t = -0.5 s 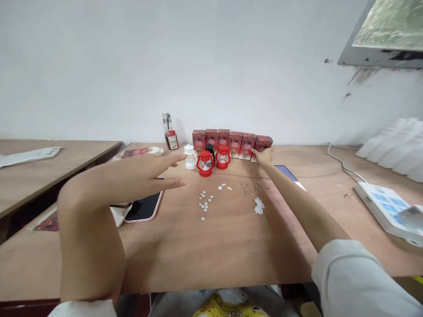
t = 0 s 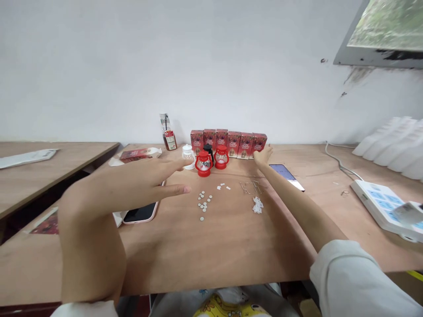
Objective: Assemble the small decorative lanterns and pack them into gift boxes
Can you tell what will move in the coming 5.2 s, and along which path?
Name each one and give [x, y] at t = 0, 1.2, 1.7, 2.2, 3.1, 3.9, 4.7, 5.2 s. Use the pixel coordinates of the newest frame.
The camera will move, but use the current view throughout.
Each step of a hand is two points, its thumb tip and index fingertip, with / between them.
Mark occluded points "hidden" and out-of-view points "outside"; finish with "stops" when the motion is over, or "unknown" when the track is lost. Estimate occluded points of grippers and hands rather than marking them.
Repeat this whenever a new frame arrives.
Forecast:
red lantern: [204, 163] [225, 157] [233, 187] [233, 189] [234, 188] [240, 193] [241, 193] [239, 190]
left hand: [191, 182]/[195, 165] [190, 187]/[192, 187] [208, 203]/[207, 200] [207, 187]/[207, 188] [226, 178]/[227, 184] [233, 185]/[230, 189] [235, 187]/[233, 189] [211, 186]/[214, 185]
right hand: [255, 153]/[267, 141] [220, 163]/[227, 153] [219, 195]/[229, 182] [218, 196]/[229, 183] [220, 196]/[232, 181] [221, 197]/[230, 182] [222, 197]/[230, 184] [221, 193]/[231, 182]

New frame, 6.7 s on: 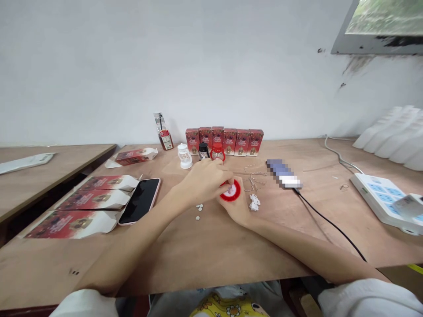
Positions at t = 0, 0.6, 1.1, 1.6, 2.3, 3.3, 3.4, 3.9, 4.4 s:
left hand: [227, 183]/[225, 187] [224, 173]/[221, 175] [198, 195]/[200, 195] [196, 194]/[196, 192] [198, 193]/[200, 191] [215, 179]/[214, 181] [216, 177]/[215, 181] [218, 182]/[218, 185] [220, 184]/[212, 189]

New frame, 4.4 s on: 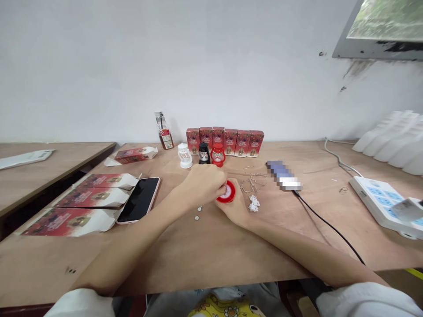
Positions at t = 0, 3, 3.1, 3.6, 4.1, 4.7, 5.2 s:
red lantern: [227, 192] hidden hidden [229, 186] [229, 187] [232, 187] [235, 186]
white battery cover: hidden hidden [244, 173] [226, 168] [230, 183] [232, 184] [234, 185]
left hand: [221, 184]/[212, 189] [257, 192]/[263, 193] [248, 177]/[253, 173] [231, 168]/[226, 166] [230, 184]/[230, 181] [228, 187]/[224, 193] [233, 189]/[228, 190]

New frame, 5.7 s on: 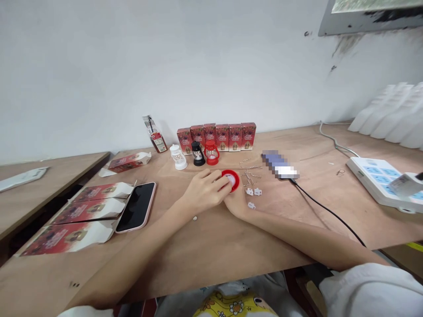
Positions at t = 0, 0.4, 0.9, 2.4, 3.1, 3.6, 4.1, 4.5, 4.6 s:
red lantern: [230, 181] [229, 180] [230, 180] [224, 186] [220, 196] [217, 209] [216, 209] [220, 187] [220, 183]
thin wire handle: hidden hidden hidden hidden [237, 179] [240, 179] [239, 171] [208, 156] [194, 162]
left hand: [226, 183]/[229, 185] [223, 183]/[227, 183] [224, 182]/[224, 184] [229, 187]/[223, 179] [240, 159]/[242, 158] [240, 174]/[239, 174] [237, 167]/[237, 166] [208, 149]/[209, 147] [203, 153]/[206, 154]
right hand: [218, 187]/[223, 177] [218, 186]/[224, 174] [219, 186]/[224, 174] [213, 190]/[221, 178] [205, 214]/[210, 197] [202, 228]/[205, 201] [203, 227]/[207, 201] [206, 199]/[213, 183] [207, 195]/[215, 179]

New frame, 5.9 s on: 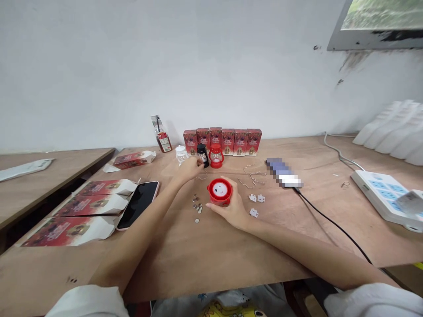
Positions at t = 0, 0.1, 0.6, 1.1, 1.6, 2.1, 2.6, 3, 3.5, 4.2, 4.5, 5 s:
red lantern: [220, 192] [221, 193] [234, 181] [183, 137] [180, 125] [183, 126] [186, 132] [186, 133] [193, 141] [202, 147] [208, 166] [194, 201]
left hand: [205, 164]/[204, 167] [212, 164]/[208, 168] [235, 190]/[230, 180] [180, 139]/[169, 130] [167, 128]/[166, 128] [177, 132]/[166, 132] [187, 141]/[174, 133] [188, 144]/[177, 133] [193, 152]/[187, 139] [204, 156]/[201, 144] [209, 174]/[208, 156] [204, 203]/[197, 197]
right hand: [208, 204]/[222, 178] [211, 201]/[222, 178] [225, 189]/[235, 174] [225, 188]/[223, 180] [227, 195]/[220, 193] [228, 197]/[222, 197] [229, 198]/[224, 198] [229, 199]/[224, 199] [229, 199]/[225, 198] [234, 194]/[226, 193] [231, 196]/[224, 195] [231, 202]/[223, 202]

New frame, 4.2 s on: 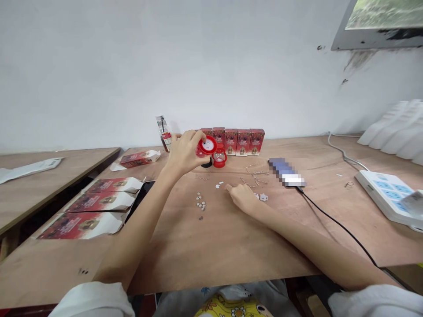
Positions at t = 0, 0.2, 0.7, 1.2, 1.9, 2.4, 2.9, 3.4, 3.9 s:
red lantern: [206, 146] [212, 164] [199, 198] [203, 193] [204, 198] [210, 203] [211, 206] [208, 210] [206, 208]
left hand: [208, 155]/[206, 143] [213, 172]/[212, 154] [208, 200]/[202, 194] [210, 195]/[212, 188] [213, 203]/[211, 191] [219, 209]/[216, 194] [221, 212]/[220, 196] [218, 215]/[226, 209] [221, 216]/[225, 216]
right hand: [236, 193]/[229, 192] [234, 194]/[227, 193] [234, 200]/[226, 201] [232, 211]/[225, 217] [226, 209]/[222, 213] [229, 211]/[223, 216] [230, 209]/[225, 215] [228, 210]/[225, 216] [224, 216]/[226, 213]

